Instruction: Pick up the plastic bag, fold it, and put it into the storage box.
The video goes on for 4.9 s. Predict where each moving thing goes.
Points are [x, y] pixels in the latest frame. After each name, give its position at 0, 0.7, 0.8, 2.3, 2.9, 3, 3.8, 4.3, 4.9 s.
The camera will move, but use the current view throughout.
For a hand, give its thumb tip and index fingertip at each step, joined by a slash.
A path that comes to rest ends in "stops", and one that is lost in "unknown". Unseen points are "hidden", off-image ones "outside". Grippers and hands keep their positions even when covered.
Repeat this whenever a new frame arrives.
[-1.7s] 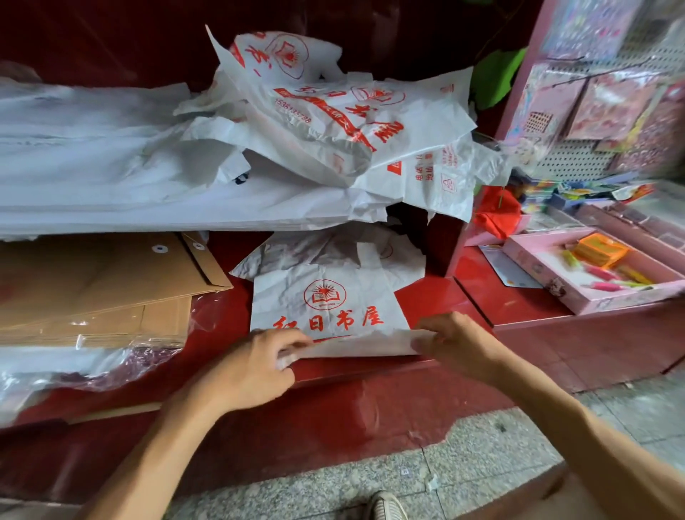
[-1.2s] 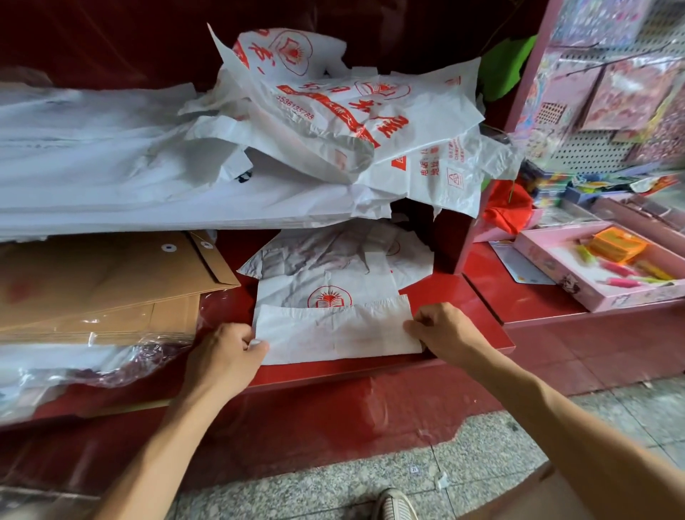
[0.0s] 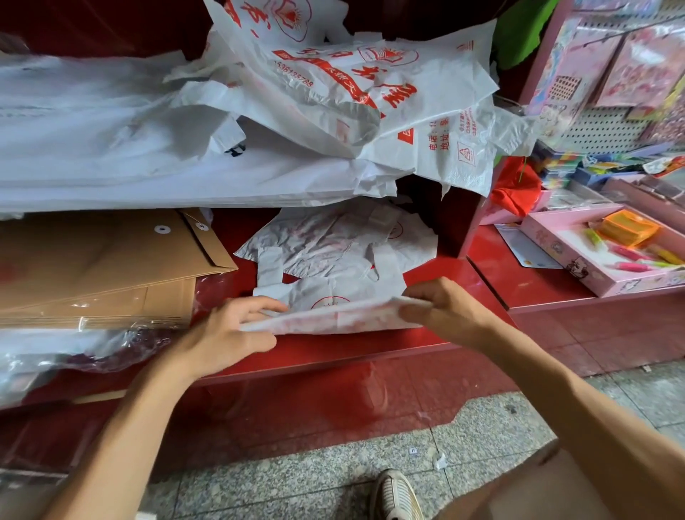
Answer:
white plastic bag with red print: [330, 303] [326, 317] [331, 329] [374, 304] [332, 292] [330, 304] [315, 302] [319, 316] [322, 323]
left hand: [279, 342]/[292, 312] [304, 375]/[311, 305] [289, 364]/[307, 314] [314, 350]/[314, 344] [310, 356]/[307, 310] [309, 381]/[315, 329] [299, 336]/[304, 305] [305, 326]/[300, 301] [323, 345]/[314, 288]
right hand: [402, 312]/[415, 322] [374, 361]/[358, 295] [391, 349]/[366, 308] [422, 256]/[418, 258] [313, 352]/[312, 296] [321, 383]/[307, 314] [328, 330]/[326, 298] [346, 322]/[350, 312] [344, 329]/[331, 309]

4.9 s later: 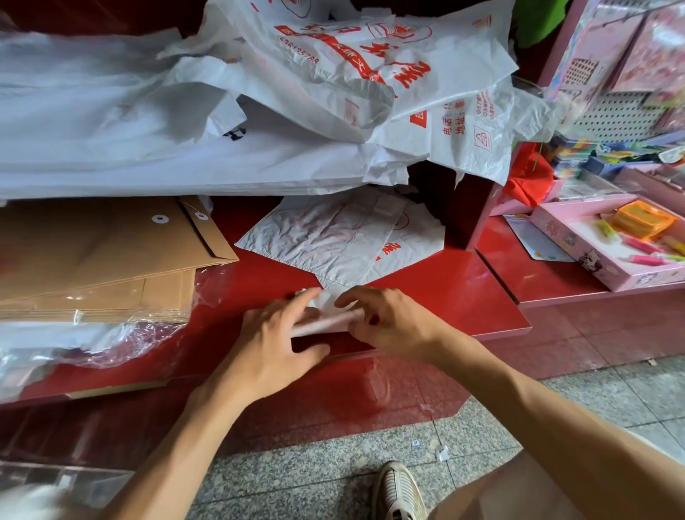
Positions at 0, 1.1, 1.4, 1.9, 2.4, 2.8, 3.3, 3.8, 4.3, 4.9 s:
white plastic bag with red print: [326, 317] outside outside outside outside outside hidden hidden hidden hidden
white plastic bag with red print: [321, 236] [321, 236] [321, 236] [321, 236] [321, 236] [321, 236] [321, 236] [323, 247] [252, 279] [338, 327]
left hand: [328, 340]/[318, 281] outside outside outside outside [5, 462]/[3, 412] [290, 309]/[297, 270] [292, 268]/[298, 272] [262, 320]/[272, 301] [241, 311]/[250, 292]
right hand: [349, 323]/[336, 303] [71, 275]/[108, 275] outside outside outside [114, 306]/[115, 283] [356, 314]/[348, 301] [387, 272]/[384, 253] [316, 254]/[311, 285] [358, 314]/[348, 288]

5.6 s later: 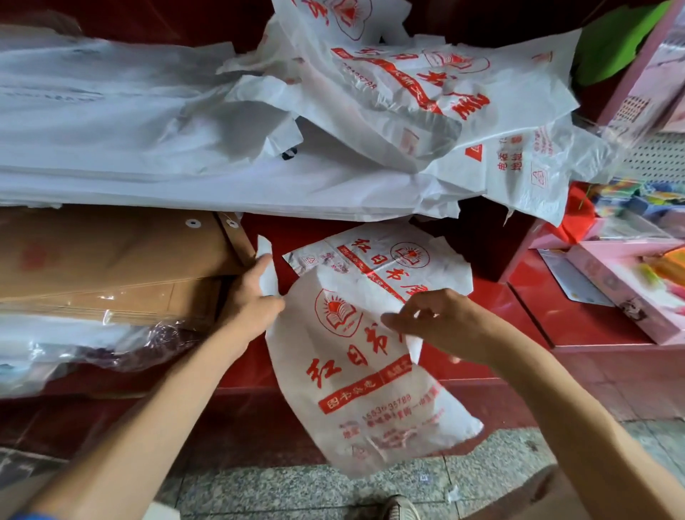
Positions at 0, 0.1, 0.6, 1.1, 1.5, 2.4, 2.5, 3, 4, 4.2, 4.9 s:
white plastic bag with red print: [359, 370] [354, 375] [336, 378] [334, 357] [346, 359] [364, 340] [352, 342] [349, 318] [349, 306] [352, 301] [357, 296]
left hand: [281, 302]/[272, 252] [279, 304]/[274, 251] [323, 331]/[311, 300] [324, 335]/[311, 302] [307, 312]/[301, 298] [337, 355]/[332, 312] [319, 339]/[329, 303] [321, 383]/[357, 336] [336, 335]/[341, 312] [345, 348]/[343, 301] [286, 315]/[286, 291]
right hand: [386, 315]/[398, 317] [379, 312]/[397, 308] [373, 306]/[385, 302] [364, 275]/[359, 270] [401, 280]/[386, 247] [406, 275]/[397, 249] [393, 296]/[377, 291] [424, 366]/[401, 351] [398, 309]/[401, 291] [357, 347]/[363, 302] [426, 292]/[423, 299]

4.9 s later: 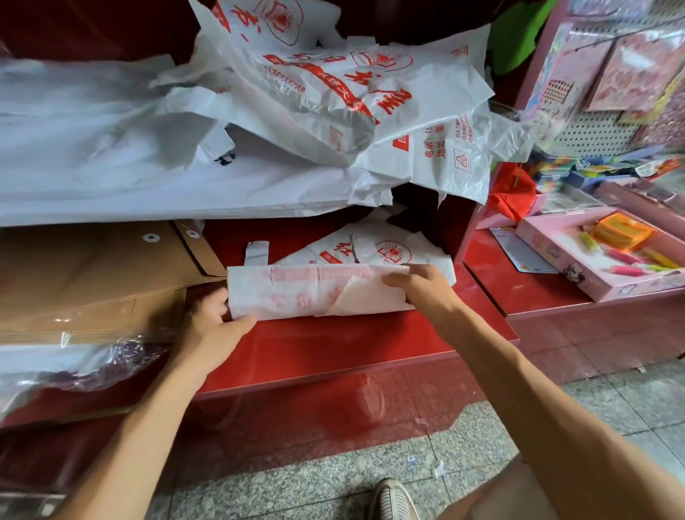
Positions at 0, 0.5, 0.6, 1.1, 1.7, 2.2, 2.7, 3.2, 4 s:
white plastic bag with red print: [319, 291] [317, 302] [319, 302] [320, 305] [323, 291] [321, 295] [332, 324] [285, 290] [305, 302]
left hand: [253, 317]/[250, 294] [258, 321]/[246, 287] [283, 332]/[278, 301] [291, 332]/[278, 304] [262, 295]/[241, 270] [256, 314]/[270, 296] [263, 287]/[264, 293] [247, 301]/[244, 296] [318, 354]/[307, 353]
right hand: [383, 279]/[382, 286] [390, 293]/[395, 272] [374, 302]/[372, 273] [384, 307]/[370, 292] [389, 291]/[395, 264] [397, 303]/[385, 283] [389, 284]/[387, 272] [391, 274]/[396, 253] [331, 336]/[327, 339]

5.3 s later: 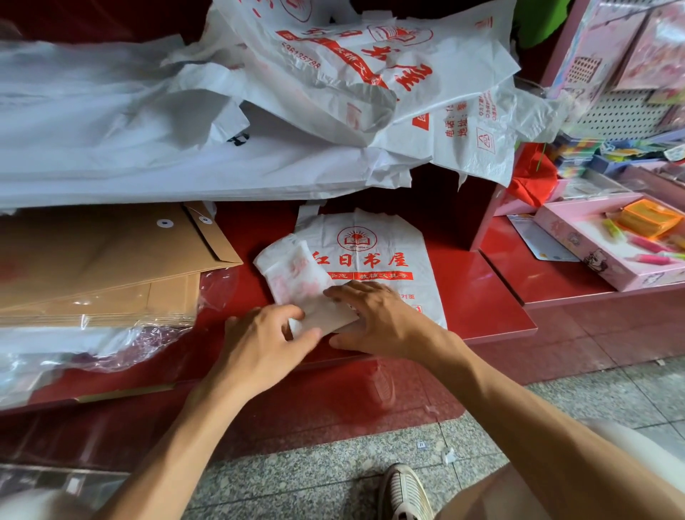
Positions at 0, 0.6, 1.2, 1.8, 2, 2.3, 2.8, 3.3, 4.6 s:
white plastic bag with red print: [305, 289] [320, 311] [321, 316] [314, 304] [313, 304] [315, 315] [321, 326] [317, 322] [320, 330]
left hand: [320, 335]/[309, 318] [303, 318]/[300, 298] [336, 342]/[329, 285] [299, 302]/[295, 273] [297, 310]/[283, 281] [293, 318]/[294, 294] [310, 315]/[305, 290] [293, 302]/[293, 306] [326, 314]/[308, 315]
right hand: [334, 336]/[326, 294] [352, 309]/[345, 281] [351, 331]/[328, 300] [327, 290]/[331, 271] [327, 280]/[337, 277] [318, 307]/[322, 283] [323, 290]/[317, 292] [333, 295]/[332, 302] [350, 325]/[349, 344]

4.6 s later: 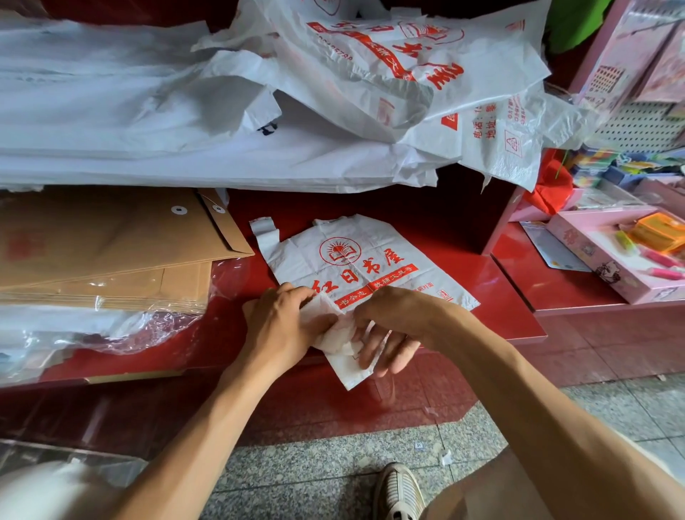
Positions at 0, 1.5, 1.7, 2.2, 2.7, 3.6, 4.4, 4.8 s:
white plastic bag with red print: [332, 325] outside outside outside hidden hidden hidden hidden
white plastic bag with red print: [362, 277] [362, 277] [362, 277] [362, 277] [362, 277] [352, 341] [361, 326] [355, 322]
left hand: [338, 310]/[319, 310] outside outside outside [293, 313]/[308, 295] [334, 353]/[334, 308] [316, 334]/[321, 313] [316, 333]/[320, 314]
right hand: [362, 321]/[359, 340] outside outside outside [373, 316]/[375, 294] [369, 260]/[393, 247] [399, 219]/[397, 223] [397, 198]/[384, 197]

